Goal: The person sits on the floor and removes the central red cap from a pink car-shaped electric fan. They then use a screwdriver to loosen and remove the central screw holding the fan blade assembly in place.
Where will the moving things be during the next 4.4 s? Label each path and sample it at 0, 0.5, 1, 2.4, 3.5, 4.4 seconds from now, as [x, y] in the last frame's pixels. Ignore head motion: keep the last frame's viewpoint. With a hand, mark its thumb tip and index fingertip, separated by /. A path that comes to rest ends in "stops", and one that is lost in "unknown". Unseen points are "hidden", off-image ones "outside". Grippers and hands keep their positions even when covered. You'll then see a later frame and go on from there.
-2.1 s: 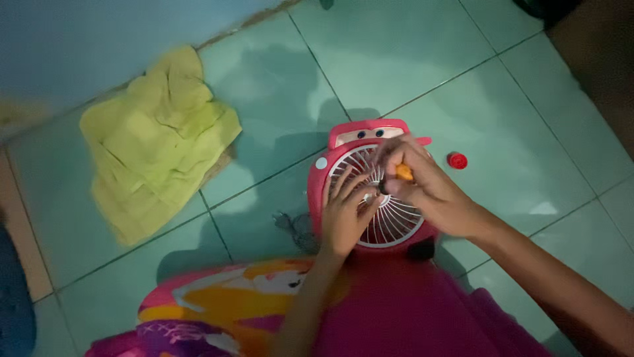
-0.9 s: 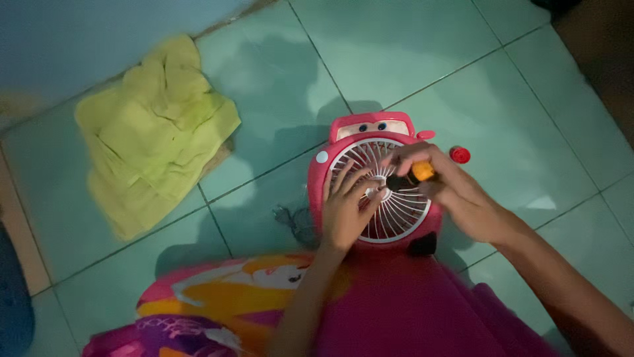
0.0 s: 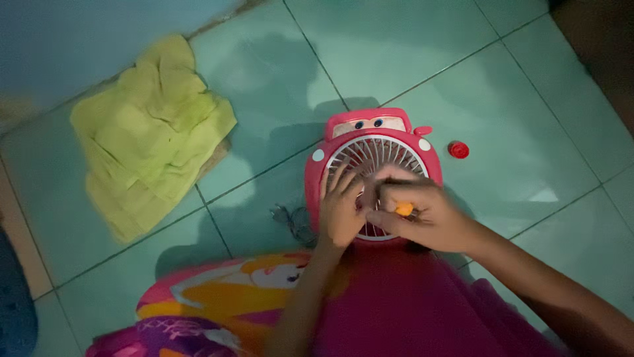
black and orange screwdriver: [394, 204] [409, 182] [400, 196] [414, 177] [402, 183] [399, 186]
left hand: [369, 202]/[367, 176] [379, 194]/[373, 182] stops
right hand: [376, 221]/[400, 217] [396, 178]/[404, 193] [387, 213]/[406, 182] [419, 179]/[413, 164] [418, 178]/[401, 175] [397, 186]/[415, 169]

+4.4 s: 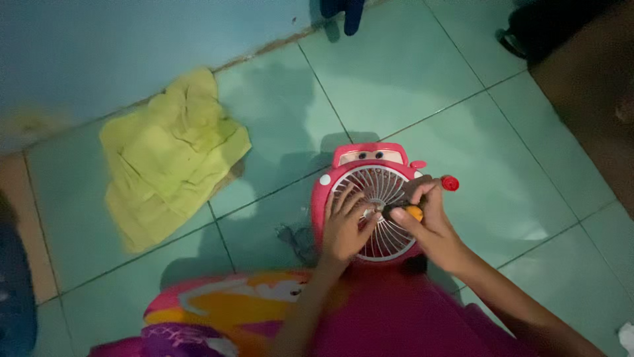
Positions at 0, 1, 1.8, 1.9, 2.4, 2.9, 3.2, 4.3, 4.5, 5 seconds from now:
black and orange screwdriver: [400, 212] [401, 197] [397, 215] [395, 216] [408, 198] [402, 198] [403, 190] [399, 198] [397, 201] [402, 207]
right hand: [398, 211]/[415, 197] [404, 183]/[387, 161] [397, 221]/[377, 189] [394, 223]/[377, 192] [418, 188]/[421, 182] [403, 186]/[426, 180] [395, 206]/[416, 168] [394, 202]/[405, 177] [396, 198]/[406, 180] [399, 204]/[406, 176]

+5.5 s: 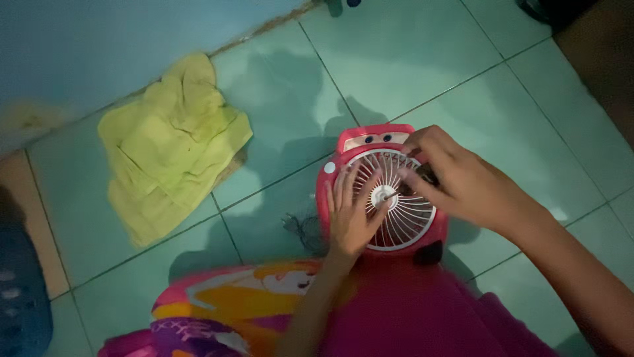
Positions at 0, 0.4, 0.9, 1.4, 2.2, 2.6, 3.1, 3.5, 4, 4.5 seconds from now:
black and orange screwdriver: [416, 180] [414, 191] [433, 194] [434, 186] [417, 180] [413, 177] stops
left hand: [388, 203]/[375, 173] [389, 204]/[377, 179] [390, 204]/[368, 191] [389, 206]/[361, 174] [386, 205]/[368, 177] [385, 207]/[360, 187] [390, 200]/[371, 168] [388, 200]/[358, 170] [388, 206]/[361, 187] [389, 201]/[367, 167]
right hand: [403, 178]/[409, 153] [412, 187]/[414, 175] [432, 187]/[437, 181] [435, 181]/[453, 159] [415, 172]/[442, 156] [409, 177]/[422, 149] [399, 188]/[414, 154] [410, 183]/[411, 152] [402, 198]/[412, 160] [402, 186]/[413, 154]

